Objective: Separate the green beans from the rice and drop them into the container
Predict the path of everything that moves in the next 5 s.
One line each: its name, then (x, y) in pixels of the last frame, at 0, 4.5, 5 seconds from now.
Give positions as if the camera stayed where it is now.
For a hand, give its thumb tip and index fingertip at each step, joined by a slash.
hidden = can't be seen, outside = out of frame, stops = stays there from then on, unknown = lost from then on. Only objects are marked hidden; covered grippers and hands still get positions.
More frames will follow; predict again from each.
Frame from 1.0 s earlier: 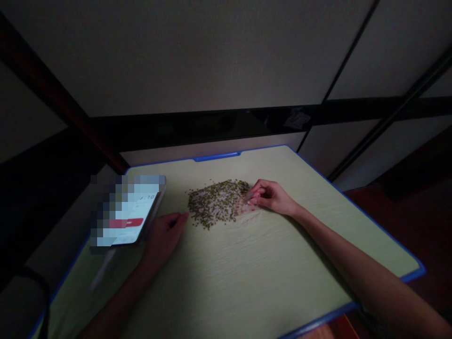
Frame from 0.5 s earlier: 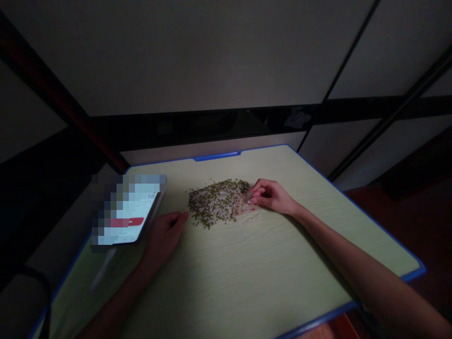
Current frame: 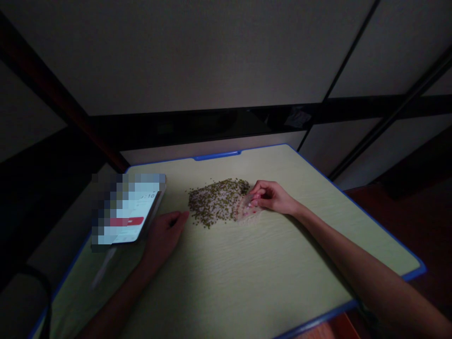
clear pink plastic protractor: (246, 207) (254, 253) (262, 248)
right hand: (251, 205)/(253, 198) (255, 245)/(242, 245) (265, 239)/(252, 235)

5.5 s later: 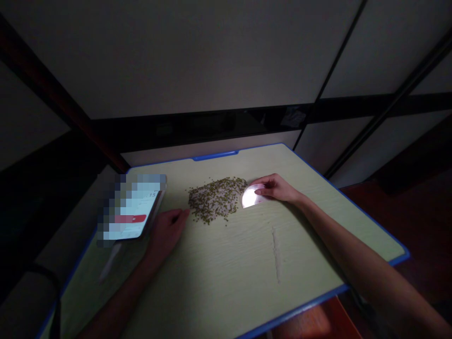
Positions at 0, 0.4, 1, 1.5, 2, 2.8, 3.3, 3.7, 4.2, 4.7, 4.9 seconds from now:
clear pink plastic protractor: (252, 196) (254, 205) (270, 237) (280, 255) (277, 261) (298, 276) (293, 242) (296, 261) (303, 275) (304, 279) (305, 280)
small batch of white rice grains: (276, 254) (276, 254) (276, 258) (282, 267) (290, 273) (300, 280) (301, 279) (301, 283) (311, 294) (312, 303) (312, 305)
right hand: (254, 194)/(249, 189) (256, 203)/(250, 198) (277, 235)/(266, 226) (287, 251)/(275, 239) (283, 253)/(271, 245) (301, 268)/(286, 260) (303, 242)/(290, 230) (307, 260)/(292, 244) (310, 270)/(294, 255) (312, 274)/(295, 258) (311, 275)/(296, 259)

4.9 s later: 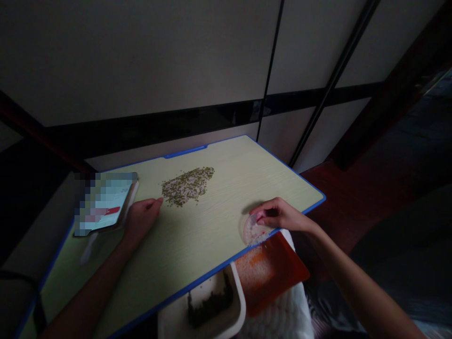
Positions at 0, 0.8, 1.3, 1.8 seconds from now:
small batch of white rice grains: (258, 244) (258, 266) stops

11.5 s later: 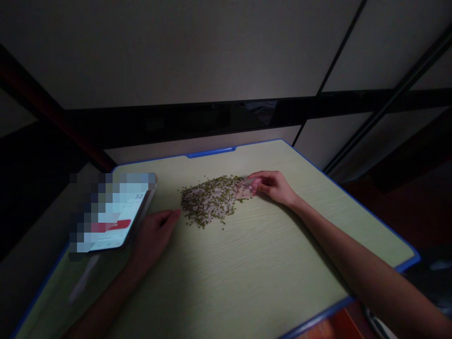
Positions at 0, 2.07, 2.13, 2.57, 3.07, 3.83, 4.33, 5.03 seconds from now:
clear pink plastic protractor: (244, 188) (243, 194) (242, 195) (240, 197) (240, 197) (242, 200) (244, 202) (245, 204)
small batch of green beans: (244, 199) (243, 204) (243, 204) (243, 206) (242, 206) (243, 211) (245, 214) (248, 217)
right hand: (252, 187)/(246, 181) (249, 192)/(242, 185) (249, 192)/(242, 186) (248, 193)/(242, 187) (247, 193)/(241, 187) (249, 196)/(242, 190) (251, 199)/(243, 193) (251, 201)/(243, 195)

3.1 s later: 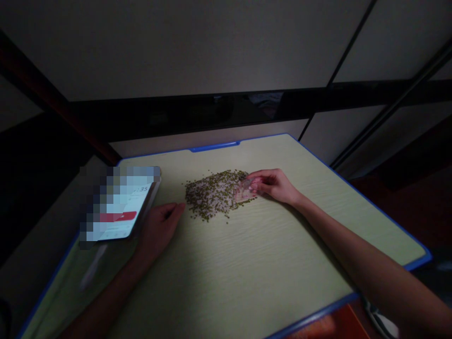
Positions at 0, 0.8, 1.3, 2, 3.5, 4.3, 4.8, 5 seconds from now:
small batch of green beans: (246, 201) (247, 205) (249, 208) (252, 211) stops

